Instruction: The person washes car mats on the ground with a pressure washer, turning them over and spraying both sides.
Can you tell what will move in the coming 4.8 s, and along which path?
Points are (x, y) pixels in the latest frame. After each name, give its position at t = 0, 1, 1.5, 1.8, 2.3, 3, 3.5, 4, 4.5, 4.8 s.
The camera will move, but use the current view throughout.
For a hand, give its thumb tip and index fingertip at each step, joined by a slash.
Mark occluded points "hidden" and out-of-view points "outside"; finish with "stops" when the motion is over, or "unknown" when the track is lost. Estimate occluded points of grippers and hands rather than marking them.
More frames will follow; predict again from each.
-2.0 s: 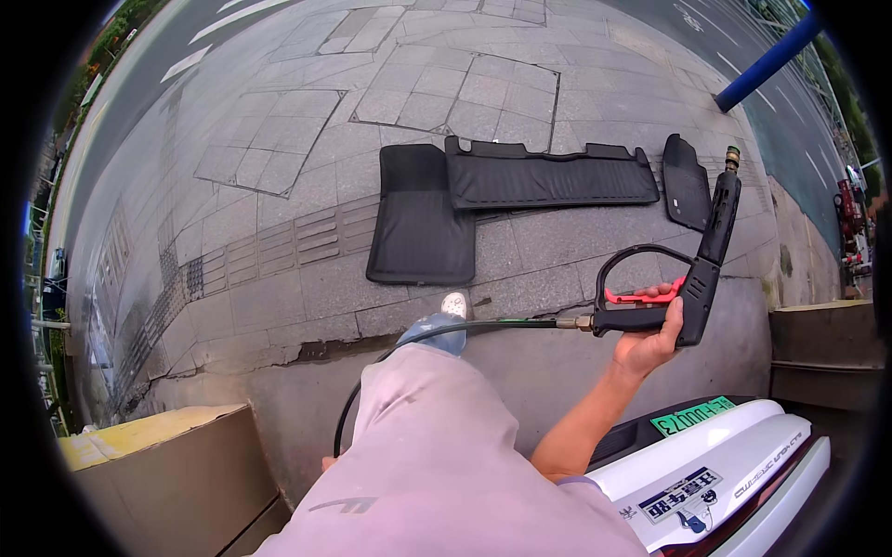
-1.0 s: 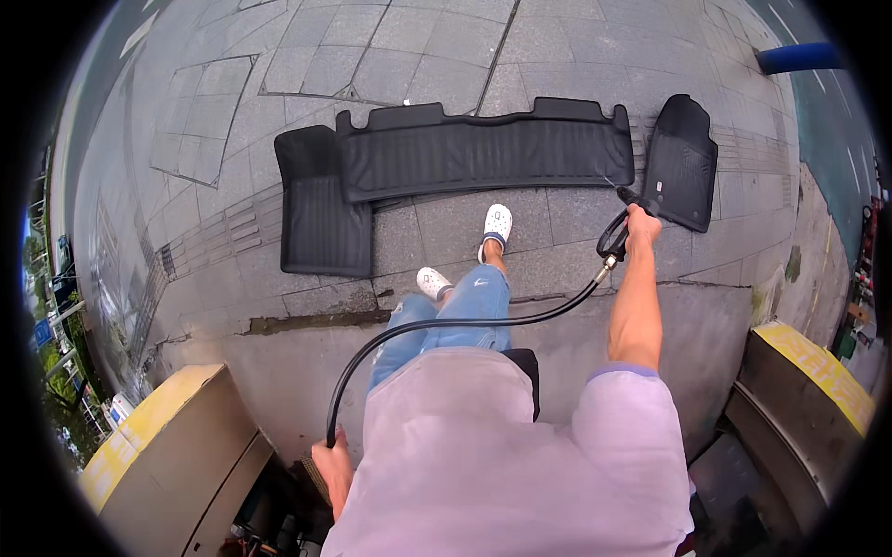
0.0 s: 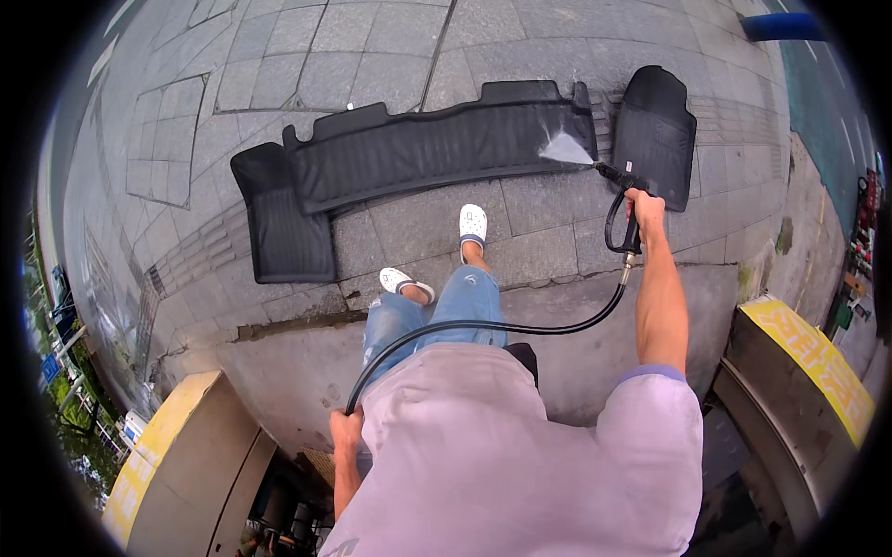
black pressure washer spray gun: (631, 187) (516, 195) (419, 220) (370, 246) (441, 237) (334, 244) (335, 258) (337, 282) (361, 300) (374, 299)
black and green hose: (481, 324) (408, 306) (400, 330) (391, 343) (381, 331) (306, 258) (306, 254) (309, 273) (324, 283) (329, 291)
long black ribbed car mat: (446, 146) (446, 146) (446, 146) (446, 146) (446, 146) (418, 148) (421, 160) stops
left hand: (357, 406)/(355, 419) (337, 340)/(331, 351) (347, 354)/(343, 362) (355, 360)/(350, 368) (339, 327)/(345, 325) (313, 201)/(310, 199) (314, 212)/(317, 210) (323, 220)/(326, 220) (334, 236)/(334, 235) (341, 233)/(340, 230)
right hand: (631, 193)/(632, 201) (513, 207)/(516, 208) (424, 241)/(430, 225) (383, 268)/(382, 244) (436, 265)/(444, 267) (327, 266)/(333, 247) (340, 280)/(343, 256) (342, 309)/(346, 284) (364, 329)/(369, 306) (375, 331)/(383, 309)

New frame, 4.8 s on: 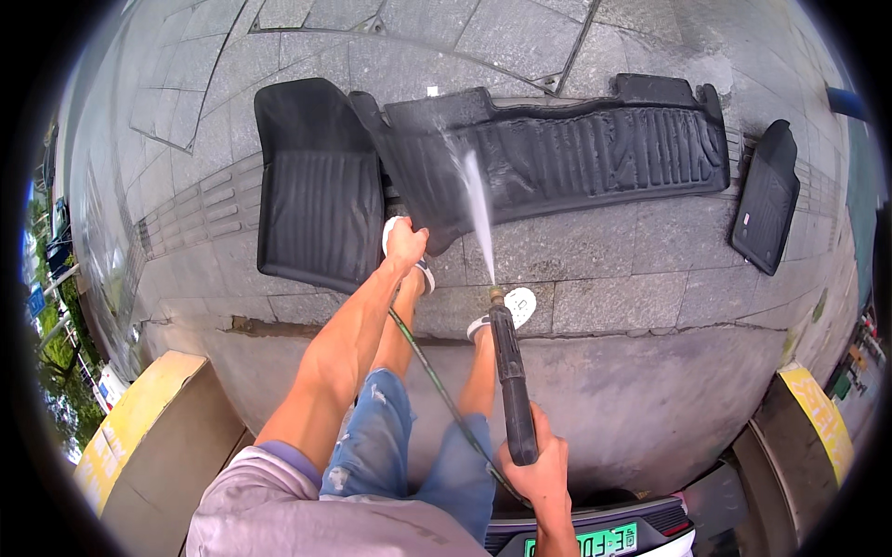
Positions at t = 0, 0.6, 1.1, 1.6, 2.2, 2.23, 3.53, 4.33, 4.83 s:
black pressure washer spray gun: (513, 383) (594, 392) (620, 383) (491, 402) (552, 391) (561, 391) (514, 391) (584, 402) (644, 389)
black and green hose: (418, 351) (457, 385) (466, 390) (441, 379) (455, 388) (459, 389) (435, 395) (496, 416) (509, 384)
long black ribbed car mat: (544, 157) (560, 161) (547, 161) (558, 156) (549, 160) (549, 159) (550, 161) (546, 177) (552, 170)
left hand: (422, 230)/(417, 224) (419, 237)/(417, 228) (405, 241)/(405, 234) (432, 231)/(430, 227) (418, 243)/(417, 238) (417, 243)/(416, 238) (415, 252)/(421, 245) (432, 258)/(434, 259) (428, 246)/(412, 234)
right hand: (512, 441)/(528, 403) (571, 439)/(593, 408) (589, 427)/(610, 401) (484, 459)/(511, 415) (525, 441)/(562, 409) (530, 439)/(566, 408) (485, 455)/(523, 414) (558, 450)/(579, 422) (614, 435)/(626, 422)

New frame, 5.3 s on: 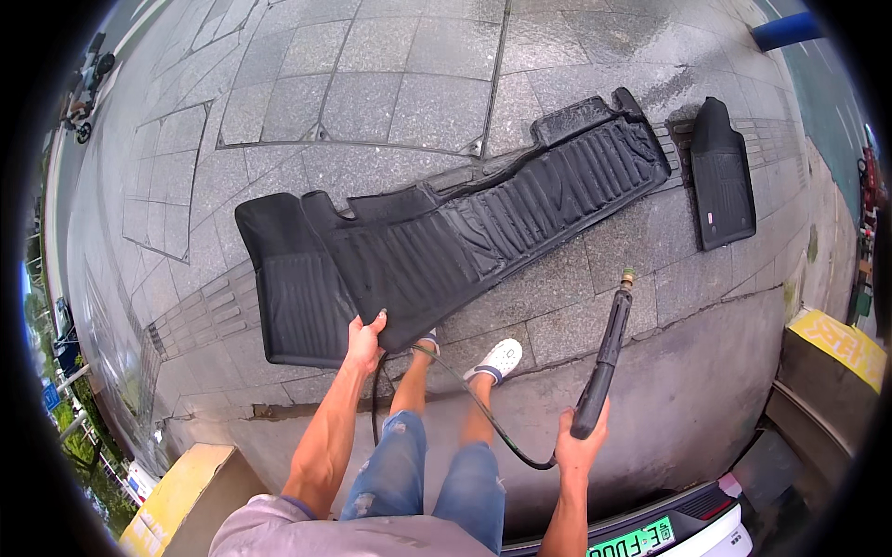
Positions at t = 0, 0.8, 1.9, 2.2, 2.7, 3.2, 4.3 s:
black pressure washer spray gun: (602, 369) (628, 419) (554, 392) (405, 407) (332, 431) (309, 462) (313, 479)
black and green hose: (457, 376) (476, 403) (343, 428) (332, 445) (316, 440) (299, 464) (287, 426)
long black ribbed car mat: (488, 226) (696, 27) (489, 101) stops
right hand: (571, 415)/(600, 391) (582, 449)/(612, 435) (551, 439)/(556, 436) (440, 447)/(451, 440) (346, 453)/(349, 436) (326, 482)/(328, 464) (319, 510)/(320, 487)

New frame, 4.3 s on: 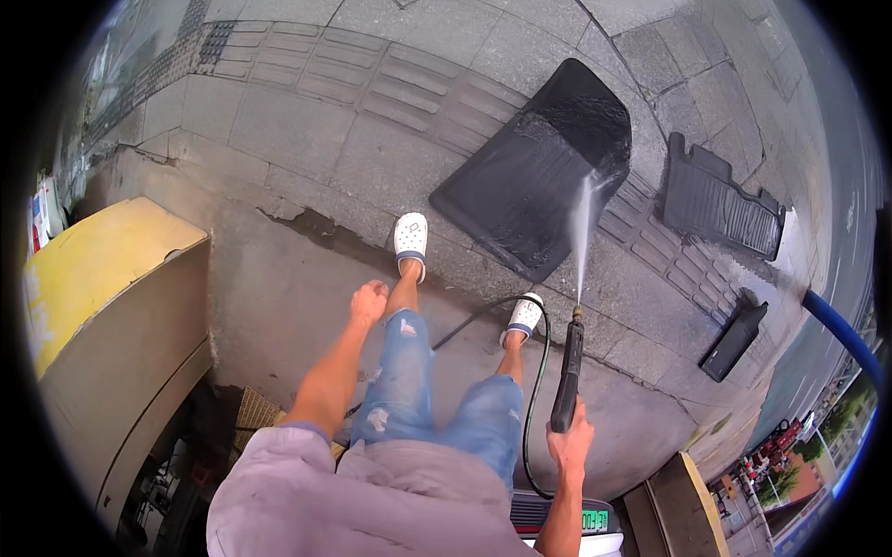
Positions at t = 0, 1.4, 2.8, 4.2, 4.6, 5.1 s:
black pressure washer spray gun: (569, 383) (481, 404) (475, 414) (485, 336) (473, 293) (501, 282)
black and green hose: (537, 304) (521, 288) (514, 298) (463, 338) (456, 320) (467, 319)
short black car mat: (537, 174) (528, 176) (500, 182) (481, 169) stops
left hand: (386, 288)/(381, 284) (450, 227)/(446, 227) (428, 258)/(424, 258) (415, 251)/(411, 254) stops
right hand: (556, 422)/(575, 394) (476, 449)/(490, 423) (469, 458)/(483, 430) (472, 395)/(483, 377) (469, 355)/(483, 313) (483, 343)/(501, 306)

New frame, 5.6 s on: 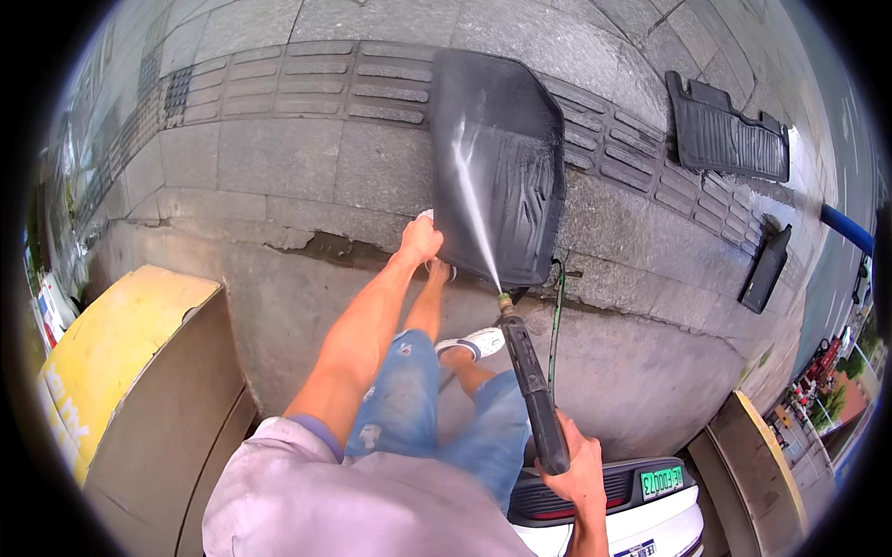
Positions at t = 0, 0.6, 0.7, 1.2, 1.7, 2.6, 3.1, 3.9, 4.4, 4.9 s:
black pressure washer spray gun: (537, 397) (519, 418) (512, 422) (469, 418) (495, 418) (478, 411) (498, 404) (626, 484) (643, 498) (707, 476)
black and green hose: (556, 327) (551, 340) (550, 347) (522, 360) (538, 363) (533, 362) (539, 366) (603, 428) (642, 423) (676, 452)
short black car mat: (498, 167) (472, 168) (468, 170) (459, 188) (455, 175) (459, 167) (455, 180) (373, 67) outside (701, 52)
left hand: (431, 233)/(429, 231) (434, 246)/(434, 251) (434, 251)/(433, 256) (434, 272)/(432, 277) (435, 278)/(432, 282) (421, 260)/(412, 260) (416, 254)/(409, 259) (256, 106)/(258, 110) outside (792, 83)/(784, 79)
right hand: (546, 453)/(554, 409) (521, 460)/(527, 428) (513, 462)/(521, 430) (465, 460)/(480, 431) (484, 458)/(501, 434) (464, 461)/(482, 430) (478, 456)/(497, 425) (595, 491)/(600, 484) (629, 496)/(632, 494) (700, 472)/(699, 471)

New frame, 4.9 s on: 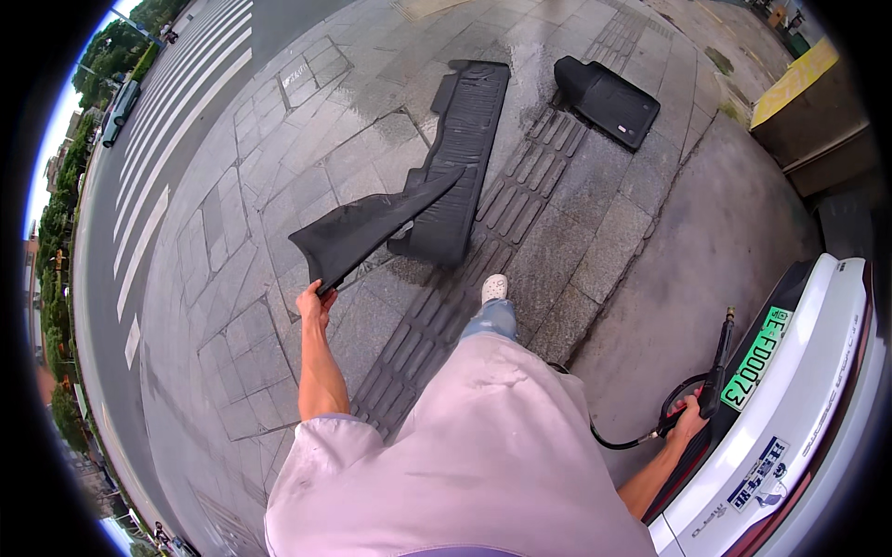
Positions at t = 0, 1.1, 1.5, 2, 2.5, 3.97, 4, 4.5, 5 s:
black pressure washer spray gun: (715, 379) (712, 145) (722, 138) (706, 133) (699, 125) (716, 108) (716, 107) (720, 108) (710, 101)
black and green hose: (608, 444) (722, 218) (745, 190) (730, 183) (729, 175) (746, 154) (746, 154) (743, 152) (741, 149)
short black car mat: (360, 233) (431, 186) stops
left hand: (319, 282)/(321, 284) (549, 237)/(546, 246) (564, 138)/(567, 141) (597, 67)/(592, 73) (570, 127)/(566, 135) (611, 92)/(609, 99) stops
right hand: (688, 399)/(696, 391) (714, 161)/(715, 168) (725, 150)/(726, 153) (708, 142)/(709, 145) (701, 133)/(700, 136) (718, 117)/(721, 118) (719, 117)/(722, 118) (722, 117)/(723, 117) (713, 110)/(712, 111)

